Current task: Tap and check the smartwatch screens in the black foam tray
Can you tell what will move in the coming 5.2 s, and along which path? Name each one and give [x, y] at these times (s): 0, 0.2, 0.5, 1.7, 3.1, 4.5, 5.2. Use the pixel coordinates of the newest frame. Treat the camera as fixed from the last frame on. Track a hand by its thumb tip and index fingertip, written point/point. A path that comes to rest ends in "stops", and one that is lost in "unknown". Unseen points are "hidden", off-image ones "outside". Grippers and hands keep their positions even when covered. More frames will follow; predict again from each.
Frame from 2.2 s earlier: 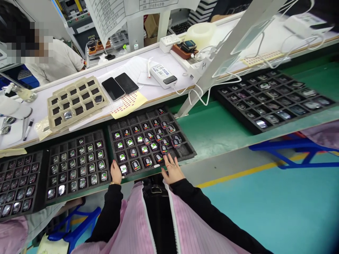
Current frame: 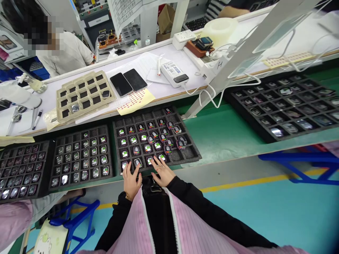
left hand: [139, 174]/[140, 164] [138, 173]/[137, 163] [135, 164]/[132, 156] [115, 155]/[116, 150] [117, 154]/[119, 155] stops
right hand: [153, 173]/[150, 159] [155, 171]/[151, 158] [158, 168]/[154, 155] [174, 159]/[174, 146] [147, 171]/[140, 162] [172, 152]/[172, 139] [184, 141]/[190, 129]

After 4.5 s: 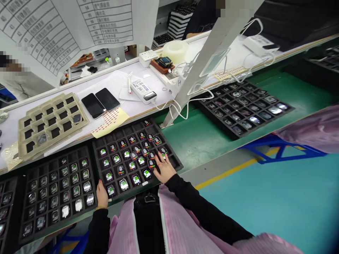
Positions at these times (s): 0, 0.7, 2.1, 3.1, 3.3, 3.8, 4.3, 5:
right hand: [155, 168]/[153, 154] [165, 154]/[168, 142] [144, 156]/[143, 144] [141, 154]/[138, 144] [142, 150]/[139, 139] [138, 154]/[136, 148] [132, 149]/[132, 142] [143, 151]/[138, 139]

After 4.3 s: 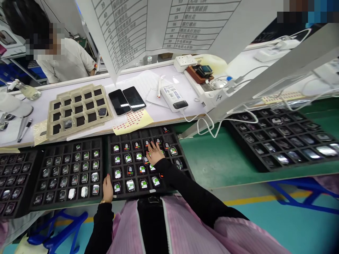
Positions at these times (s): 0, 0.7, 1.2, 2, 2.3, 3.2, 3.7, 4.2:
smartwatch body: [167, 146] [167, 146] [167, 146] [167, 146] [167, 146] [170, 140] stops
right hand: [147, 152]/[147, 144] [158, 157]/[155, 143] [159, 151]/[160, 141] [168, 148]/[171, 138] [171, 150]/[173, 139] [167, 142]/[169, 135] [166, 145]/[163, 137] [160, 145]/[159, 138]

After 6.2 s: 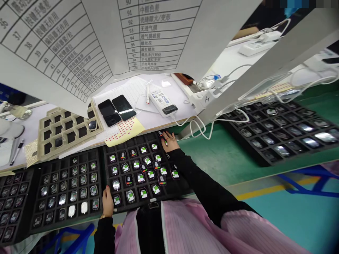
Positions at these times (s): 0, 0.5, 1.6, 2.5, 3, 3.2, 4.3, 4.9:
right hand: [162, 140]/[161, 131] [164, 140]/[165, 129] [160, 147]/[159, 137] [158, 153]/[155, 144] [153, 146]/[155, 143] [151, 145]/[153, 144] [138, 160]/[133, 152] [133, 163]/[129, 154]

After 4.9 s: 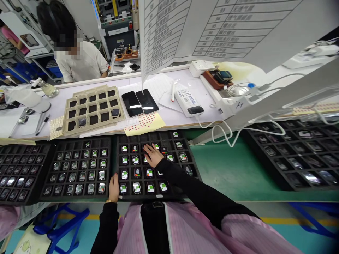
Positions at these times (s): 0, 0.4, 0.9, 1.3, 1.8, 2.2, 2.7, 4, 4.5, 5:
smartwatch body: [137, 173] [137, 173] [137, 173] [137, 173] [137, 172] [138, 171] [144, 179] [130, 164] stops
left hand: [115, 174]/[118, 174] [115, 174]/[118, 174] [116, 174]/[119, 174] [119, 174]/[116, 168] [137, 177]/[139, 168] [141, 178]/[142, 172] [145, 184]/[146, 175] [132, 169]/[127, 157] [114, 185]/[115, 177] [125, 196]/[117, 180]
right hand: [145, 155]/[142, 146] [137, 159]/[135, 149] [148, 179]/[141, 170] [157, 183]/[151, 177] [157, 191]/[151, 184] [151, 181]/[148, 175] [149, 184]/[146, 180] [184, 180]/[181, 174] [174, 182]/[169, 174] [156, 177]/[157, 162]

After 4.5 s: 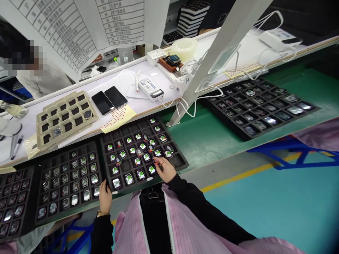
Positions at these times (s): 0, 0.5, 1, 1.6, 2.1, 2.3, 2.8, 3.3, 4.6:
smartwatch body: [168, 154] [168, 154] [168, 154] [168, 154] [168, 154] [169, 154] [177, 161] [176, 161] hidden
left hand: [108, 186]/[108, 179] [122, 194]/[111, 181] stops
right hand: [157, 164]/[152, 159] [142, 165]/[140, 151] [143, 164]/[143, 150] [152, 156]/[156, 142] [165, 156]/[168, 147] [165, 157]/[167, 148] [174, 163]/[176, 155] [182, 157]/[180, 155] [174, 156]/[170, 149]

